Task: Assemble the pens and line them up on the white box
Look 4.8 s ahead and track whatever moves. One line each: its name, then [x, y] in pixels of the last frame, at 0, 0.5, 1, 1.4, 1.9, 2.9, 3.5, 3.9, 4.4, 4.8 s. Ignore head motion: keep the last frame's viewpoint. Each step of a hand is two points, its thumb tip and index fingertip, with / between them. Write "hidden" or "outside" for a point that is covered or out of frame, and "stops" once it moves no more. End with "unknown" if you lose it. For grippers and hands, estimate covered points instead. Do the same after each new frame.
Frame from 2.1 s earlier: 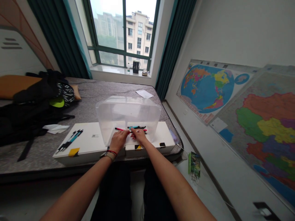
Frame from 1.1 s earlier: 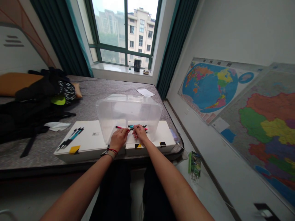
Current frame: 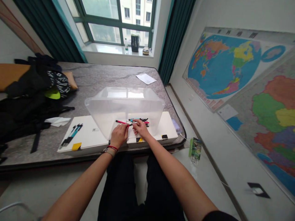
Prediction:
red pen with black grip: [130, 125] [129, 125] [128, 124] [128, 124] [126, 124] [118, 123] [117, 125] stops
left hand: [128, 128]/[129, 125] [128, 128]/[129, 125] [128, 128]/[129, 125] [127, 128]/[129, 124] [125, 128]/[127, 123] [119, 122]/[120, 122] [119, 123]/[120, 124] [118, 124]/[118, 126] stops
right hand: [132, 123]/[132, 122] [132, 124]/[132, 123] [132, 124]/[132, 123] [132, 124]/[132, 122] [133, 122]/[133, 123] [141, 117]/[139, 126] [138, 120]/[139, 126] [127, 114]/[130, 118] [137, 121]/[135, 118] [138, 119]/[135, 116]

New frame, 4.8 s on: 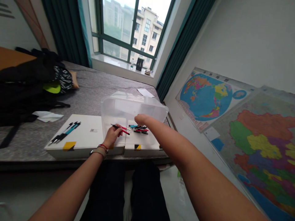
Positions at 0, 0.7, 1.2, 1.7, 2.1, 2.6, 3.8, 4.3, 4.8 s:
right hand: [139, 127]/[138, 123] [132, 130]/[130, 129] [131, 128]/[129, 128] [129, 129]/[126, 128] [130, 127]/[127, 127] [130, 129]/[128, 128] [132, 125]/[131, 125] [129, 129]/[128, 128] [130, 124]/[128, 123]

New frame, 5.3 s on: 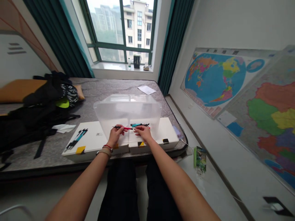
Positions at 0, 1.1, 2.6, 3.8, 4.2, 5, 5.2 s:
red pen with black grip: [124, 128] [124, 128] [124, 129] [127, 129] [127, 129] [132, 129] [133, 130]
left hand: [124, 127]/[123, 127] [124, 127]/[124, 127] [125, 128]/[125, 128] [126, 129]/[127, 129] [126, 129]/[127, 129] [130, 131]/[129, 130] [133, 133]/[132, 132]
right hand: [134, 129]/[135, 128] [135, 130]/[136, 129] [150, 118]/[142, 128] [135, 129]/[136, 132] [136, 129]/[137, 132] [141, 126]/[141, 127] [141, 125]/[142, 126]

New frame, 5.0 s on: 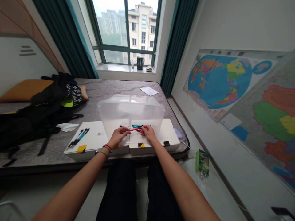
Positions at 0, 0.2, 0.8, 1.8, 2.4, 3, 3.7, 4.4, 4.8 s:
red pen with black grip: [133, 130] [134, 132] [83, 137] [90, 133] [88, 133] [88, 136] [87, 134] [84, 138] [84, 138]
red pen barrel: [124, 127] [124, 127] [124, 127] [124, 127] [124, 127] [124, 127] [124, 127] [124, 127] [129, 125]
left hand: [131, 132]/[130, 131] [133, 134]/[133, 133] [78, 144]/[77, 141] [85, 136]/[85, 136] [85, 135]/[83, 137] [85, 137]/[83, 139] [87, 135]/[85, 134] [128, 143]/[132, 139] [128, 129]/[132, 127]

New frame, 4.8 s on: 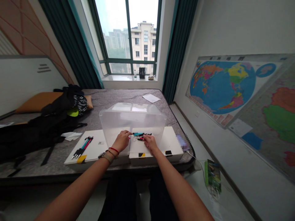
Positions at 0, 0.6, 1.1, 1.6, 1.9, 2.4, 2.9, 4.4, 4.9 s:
red pen barrel: [130, 133] [128, 137] [127, 139] [127, 137] [127, 138] [127, 139] hidden hidden hidden
left hand: [128, 137]/[133, 135] [126, 138]/[128, 138] [126, 140]/[127, 140] [124, 139]/[128, 136] [125, 140]/[127, 139] [124, 140]/[127, 140] [123, 140]/[127, 139] [125, 140]/[127, 135] [124, 142]/[129, 138]
right hand: [144, 134]/[144, 140] [138, 138]/[139, 143] [142, 133]/[141, 132] [139, 133]/[137, 133] [147, 130]/[144, 131] [143, 131]/[143, 131] [134, 136]/[134, 136] [135, 133]/[135, 133] [133, 138]/[131, 139]

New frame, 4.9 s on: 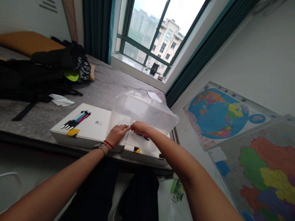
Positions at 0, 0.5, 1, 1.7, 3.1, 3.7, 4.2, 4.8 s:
red pen barrel: hidden hidden hidden [128, 127] [127, 126] [126, 126] [128, 119] [131, 114]
left hand: [126, 131]/[132, 129] [127, 130]/[131, 129] [128, 130]/[131, 127] [128, 129]/[131, 126] [127, 129]/[131, 125] [127, 129]/[131, 127] [130, 119]/[131, 118] [134, 114]/[135, 114]
right hand: [135, 131]/[132, 131] [135, 131]/[134, 132] [136, 130]/[134, 130] [132, 131]/[131, 132] [132, 130]/[130, 127] [135, 128]/[133, 128] [126, 138]/[126, 136] [117, 131]/[118, 127]

